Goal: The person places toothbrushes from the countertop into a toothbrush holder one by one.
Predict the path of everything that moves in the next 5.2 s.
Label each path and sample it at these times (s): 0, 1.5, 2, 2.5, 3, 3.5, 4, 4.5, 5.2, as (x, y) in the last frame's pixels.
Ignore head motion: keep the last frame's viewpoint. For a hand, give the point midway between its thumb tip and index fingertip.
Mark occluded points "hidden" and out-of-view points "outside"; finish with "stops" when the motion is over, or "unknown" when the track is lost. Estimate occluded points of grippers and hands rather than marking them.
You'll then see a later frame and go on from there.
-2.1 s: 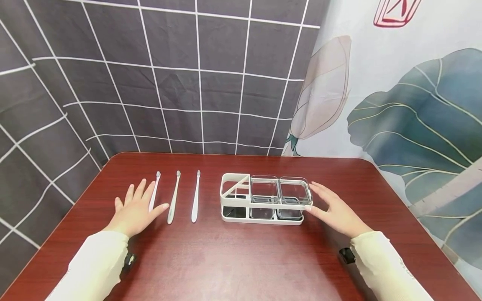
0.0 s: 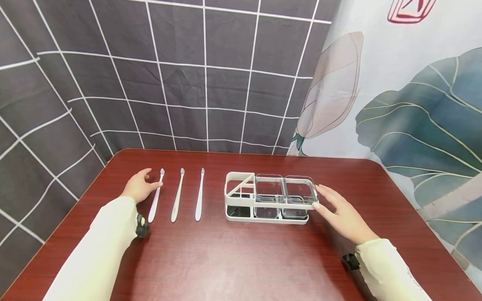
pink toothbrush: (157, 196) (157, 194) (157, 193) (156, 189) (156, 180) (160, 162) (175, 145) (196, 144) (231, 150)
left hand: (157, 177) (162, 185) (162, 186) (161, 181) (161, 169) (164, 148) (176, 130) (195, 126) (230, 132)

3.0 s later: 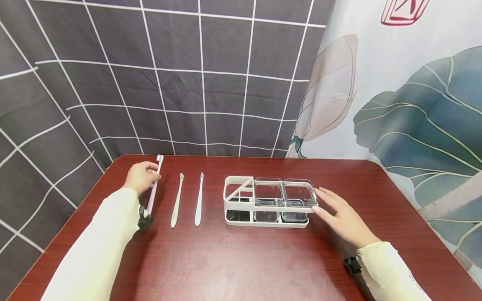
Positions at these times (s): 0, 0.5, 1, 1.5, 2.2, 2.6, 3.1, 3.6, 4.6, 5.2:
pink toothbrush: (154, 185) (159, 167) (172, 150) (193, 148) (228, 153) (237, 157) (244, 170) (248, 183) (248, 189) (249, 188)
left hand: (160, 174) (162, 153) (174, 135) (193, 131) (228, 136) (238, 140) (249, 157) (252, 174) (253, 181) (256, 182)

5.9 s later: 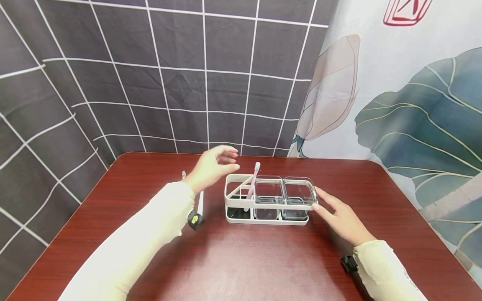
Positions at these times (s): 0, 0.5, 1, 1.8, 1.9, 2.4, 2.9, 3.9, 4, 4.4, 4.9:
pale green toothbrush: (184, 175) (184, 175) (184, 175) (184, 175) (184, 175) (184, 175) (178, 197) stops
left hand: (242, 161) (214, 150) (187, 150) (182, 164) (182, 166) (183, 174) (185, 182) stops

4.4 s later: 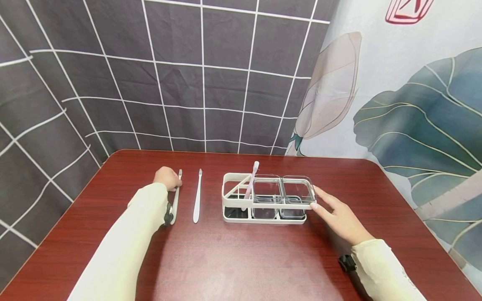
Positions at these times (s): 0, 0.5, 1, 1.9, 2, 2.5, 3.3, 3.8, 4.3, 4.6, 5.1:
pale green toothbrush: (176, 196) (177, 196) (180, 187) (179, 175) (180, 174) (185, 168) (208, 167) (218, 166) (224, 161) (229, 159) (240, 165)
left hand: (180, 185) (181, 184) (183, 173) (180, 157) (180, 155) (186, 149) (205, 146) (216, 146) (221, 141) (225, 140) (239, 149)

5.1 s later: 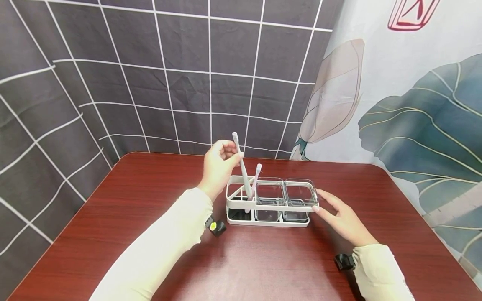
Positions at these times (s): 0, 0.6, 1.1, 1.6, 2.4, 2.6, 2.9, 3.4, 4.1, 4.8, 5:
pale green toothbrush: (243, 167) (245, 181) (245, 186) (245, 186) (250, 188) stops
left hand: (243, 151) (249, 169) (249, 175) (249, 176) (239, 169) (229, 163) (215, 160) (207, 162) (204, 169) (204, 177) (205, 180)

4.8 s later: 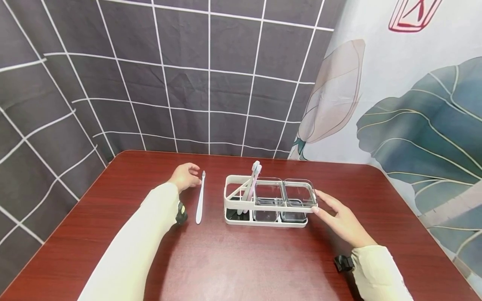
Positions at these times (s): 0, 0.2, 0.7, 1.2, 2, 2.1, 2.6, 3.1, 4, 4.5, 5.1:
light blue toothbrush: (201, 197) (201, 197) (201, 197) (202, 195) (202, 195) (202, 195) (201, 193) (202, 188) (205, 181) (210, 174) (217, 163)
left hand: (202, 177) (203, 179) (204, 182) (205, 183) (205, 186) (205, 186) (207, 186) (209, 179) (207, 164) (206, 156) (204, 140)

